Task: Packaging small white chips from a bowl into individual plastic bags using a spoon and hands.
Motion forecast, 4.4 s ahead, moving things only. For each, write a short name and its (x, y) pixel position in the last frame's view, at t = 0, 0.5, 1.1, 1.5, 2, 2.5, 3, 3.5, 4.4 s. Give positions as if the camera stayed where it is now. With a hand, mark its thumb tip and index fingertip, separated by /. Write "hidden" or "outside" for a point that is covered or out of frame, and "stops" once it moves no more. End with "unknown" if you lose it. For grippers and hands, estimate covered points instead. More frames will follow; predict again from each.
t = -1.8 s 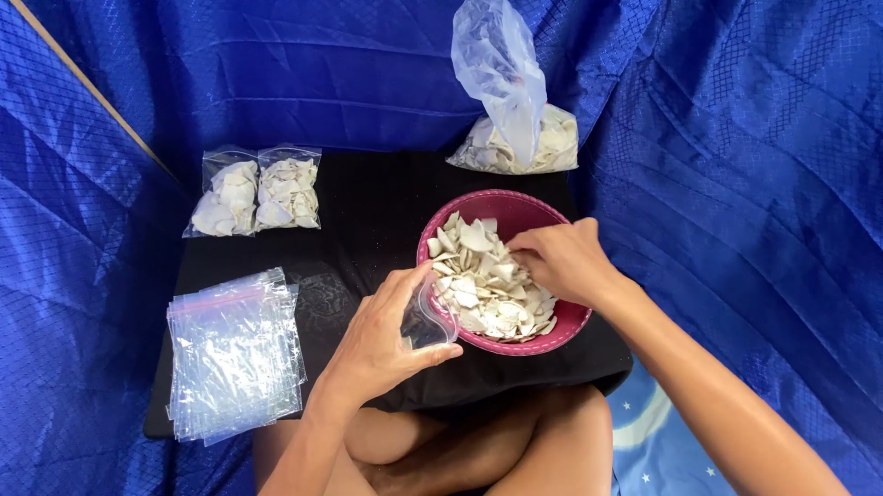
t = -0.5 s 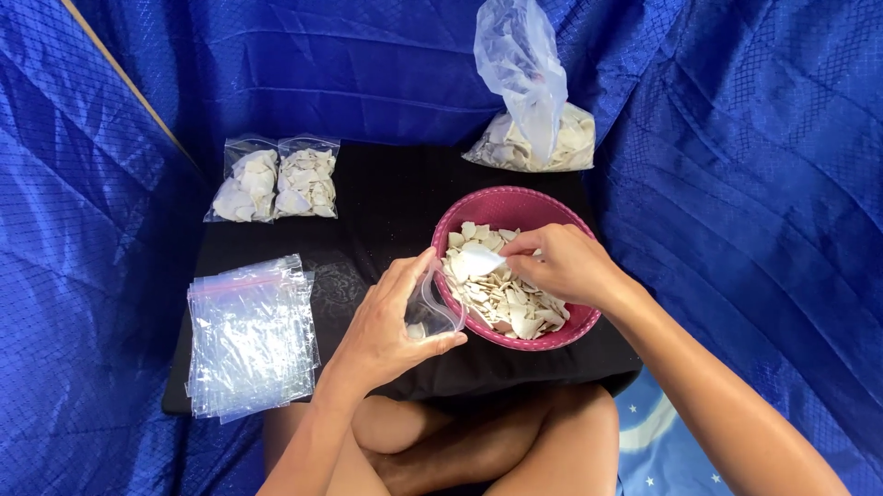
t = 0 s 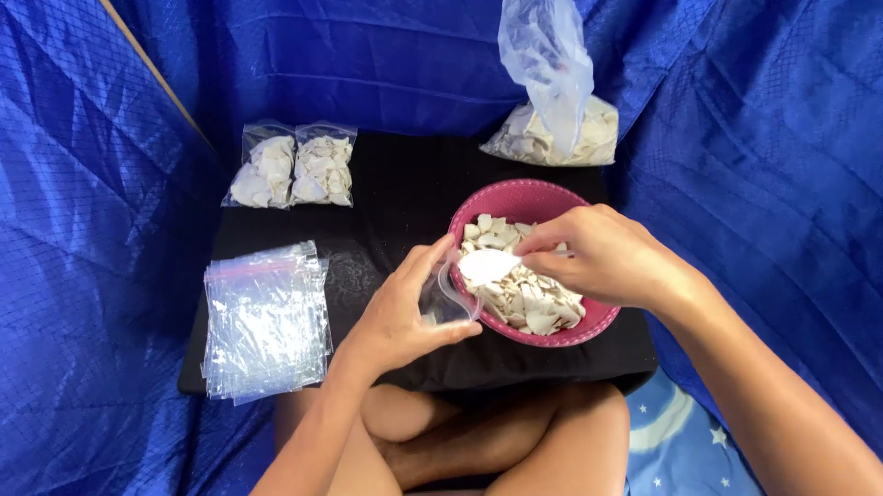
clear zip bag with white chips: (446, 298) (437, 298) (453, 295) (455, 297) (438, 295) (419, 279) (413, 270) (386, 295) (386, 282)
white plastic spoon: (513, 259) (545, 238) (531, 271) (547, 259) (516, 250) (564, 269) (603, 254) stops
left hand: (475, 338)/(455, 235) (473, 319)/(457, 229) (484, 333)/(469, 240) (487, 334)/(470, 240) (475, 329)/(455, 233) (455, 283)/(414, 210) (346, 306)/(356, 271) (368, 316)/(344, 286) (365, 320)/(355, 301)
right hand: (535, 264)/(522, 263) (575, 243)/(572, 249) (545, 273)/(536, 275) (573, 265)/(558, 264) (561, 252)/(558, 281) (532, 262)/(533, 249) (430, 287)/(419, 259) (431, 314)/(420, 302) (406, 339)/(439, 251)

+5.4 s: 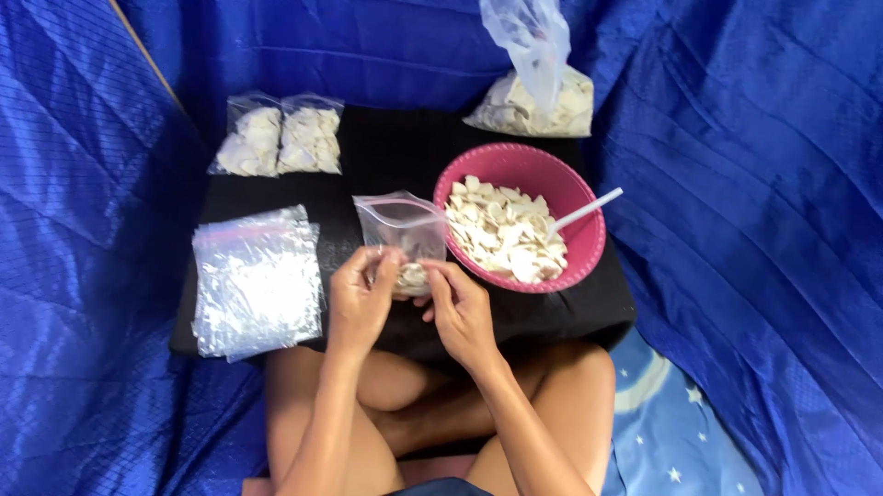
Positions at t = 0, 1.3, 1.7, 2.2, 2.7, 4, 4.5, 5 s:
clear zip bag with white chips: (404, 244) (406, 246) (400, 259) (434, 252) (569, 306) (462, 331) (389, 312) (396, 265)
white plastic spoon: (573, 215) (573, 215) (573, 215) (573, 215) (573, 215) (573, 215) (573, 215) (586, 240)
left hand: (396, 257)/(402, 256) (397, 263)/(404, 260) (415, 299)/(412, 277) (429, 304)/(427, 276) (530, 324)/(544, 319) (427, 338)/(426, 316) (328, 294)/(318, 273) (330, 248)/(334, 232)
right hand: (431, 271)/(416, 261) (443, 272)/(425, 262) (438, 291)/(434, 261) (443, 306)/(447, 279) (580, 338)/(565, 326) (522, 330)/(536, 297) (455, 327)/(439, 332) (595, 248)/(591, 229)

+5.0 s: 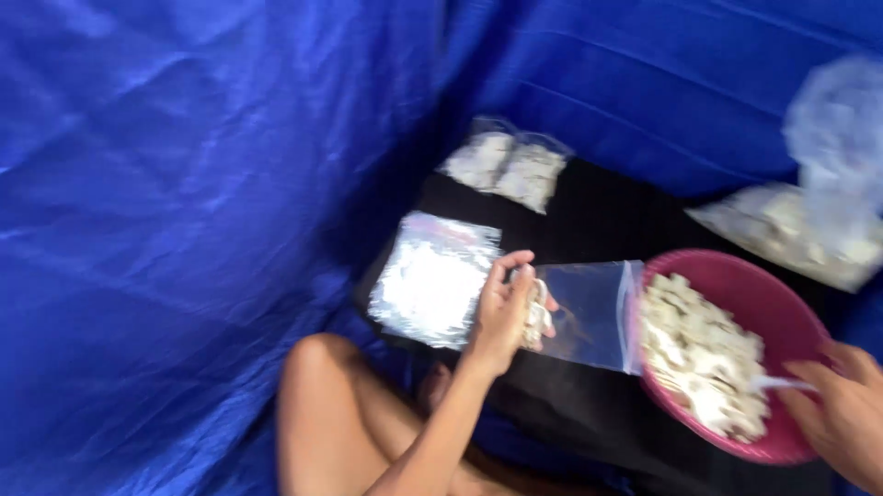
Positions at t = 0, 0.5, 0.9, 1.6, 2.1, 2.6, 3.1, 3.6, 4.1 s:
clear zip bag with white chips: (579, 314) (588, 318) (595, 318) (602, 318) (604, 319) (594, 322) (588, 314) (592, 317) (597, 316)
white plastic spoon: (781, 383) (814, 373) (760, 371) (740, 361) (788, 356) (756, 347) (665, 303) (675, 303) (801, 346)
left hand: (527, 270)/(530, 256) (568, 283)/(562, 258) (570, 280)/(564, 261) (572, 279)/(570, 263) (575, 280)/(570, 259) (576, 287)/(569, 263) (571, 282)/(567, 266) (574, 282)/(568, 260) (574, 283)/(567, 254)
right hand: (791, 398)/(794, 374) (864, 394)/(850, 383) (785, 377)/(763, 386) (758, 368)/(748, 372) (836, 380)/(804, 367) (801, 371)/(774, 348) (691, 315)/(694, 328) (709, 322)/(708, 333) (861, 375)/(842, 354)

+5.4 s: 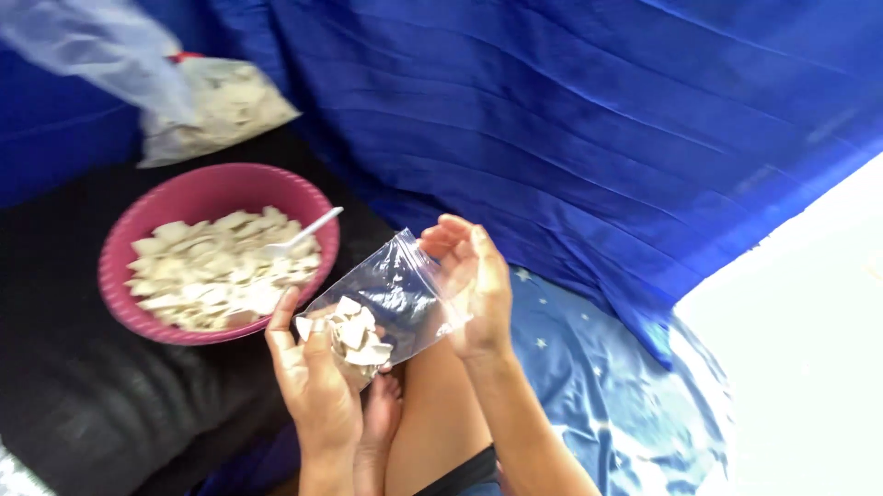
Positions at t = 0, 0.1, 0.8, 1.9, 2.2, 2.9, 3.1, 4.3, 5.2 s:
clear zip bag with white chips: (382, 306) (411, 293) (427, 281) (430, 278) (428, 286) (439, 285) (413, 271) (167, 357) (168, 363)
white plastic spoon: (297, 238) (297, 238) (297, 238) (297, 238) (297, 238) (297, 238) (297, 238) (278, 256) (293, 251)
left hand: (324, 333)/(299, 289) (360, 307)/(331, 272) (381, 290)/(353, 260) (386, 279)/(351, 247) (393, 281)/(362, 243) (410, 289)/(405, 270) (377, 276)/(358, 253) (94, 389)/(90, 368) (98, 393)/(85, 369)
right hand: (482, 235)/(446, 223) (502, 239)/(467, 222) (521, 233)/(487, 217) (497, 265)/(478, 252) (485, 288)/(465, 280) (486, 272)/(469, 254) (478, 249)/(464, 232) (288, 245)/(294, 256) (317, 239)/(315, 241)

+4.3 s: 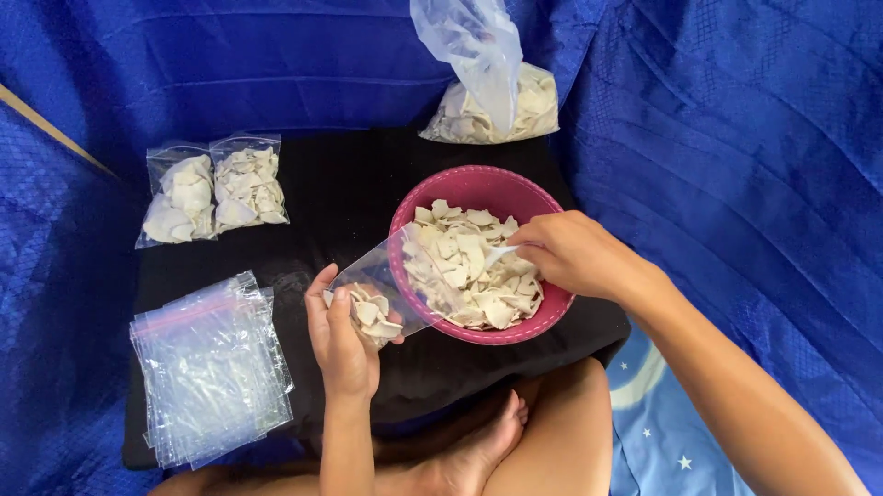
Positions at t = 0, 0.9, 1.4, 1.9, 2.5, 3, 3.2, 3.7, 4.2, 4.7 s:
white plastic spoon: (505, 251) (527, 254) (527, 261) (502, 277) (494, 298) (481, 303) (484, 302) (507, 249) (404, 253) (522, 276)
right hand: (520, 246)/(516, 256) (558, 255)/(549, 255) (562, 267)/(544, 255) (539, 287)/(521, 266) (523, 297)/(522, 302) (506, 299)/(502, 306) (507, 302)/(490, 307) (537, 255)/(522, 247) (448, 263)/(440, 256) (556, 279)/(558, 276)

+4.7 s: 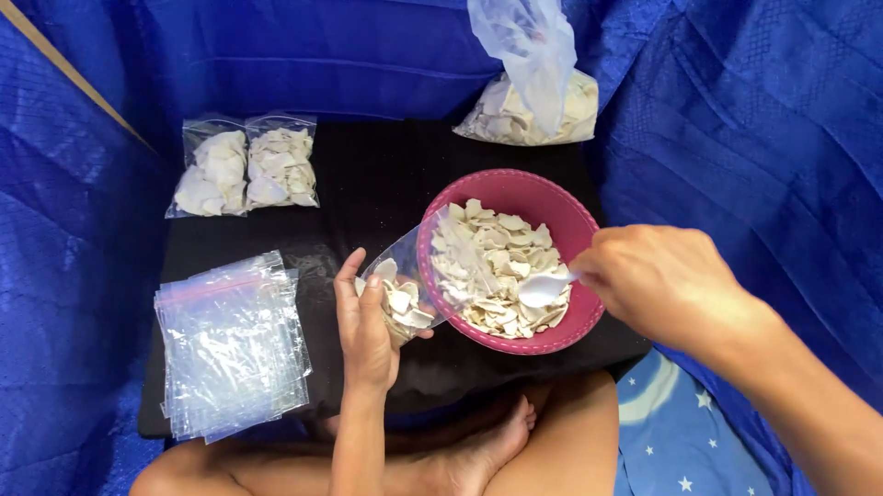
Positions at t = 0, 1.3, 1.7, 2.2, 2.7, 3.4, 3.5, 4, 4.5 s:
clear zip bag with white chips: (411, 281) (413, 281) (413, 285) (413, 283) (409, 276) (390, 271) (393, 269) (398, 268) (423, 273)
white plastic spoon: (564, 280) (553, 279) (533, 237) (442, 245) (590, 270) (508, 276) (530, 268) (550, 270) (552, 274)
left hand: (374, 281)/(362, 252) (372, 277)/(360, 249) (380, 282)/(365, 252) (372, 282)/(364, 250) (366, 283)/(355, 252) (331, 284)/(325, 257) (331, 284)/(323, 257) (344, 287)/(336, 253) (377, 296)/(356, 248)
right hand: (594, 286)/(596, 283) (572, 277)/(556, 276) (575, 236)/(552, 222) (475, 254)/(470, 243) (624, 262)/(636, 268) (528, 279)/(546, 302) (554, 272)/(569, 293) (568, 281)/(577, 288) (466, 299)/(457, 259)

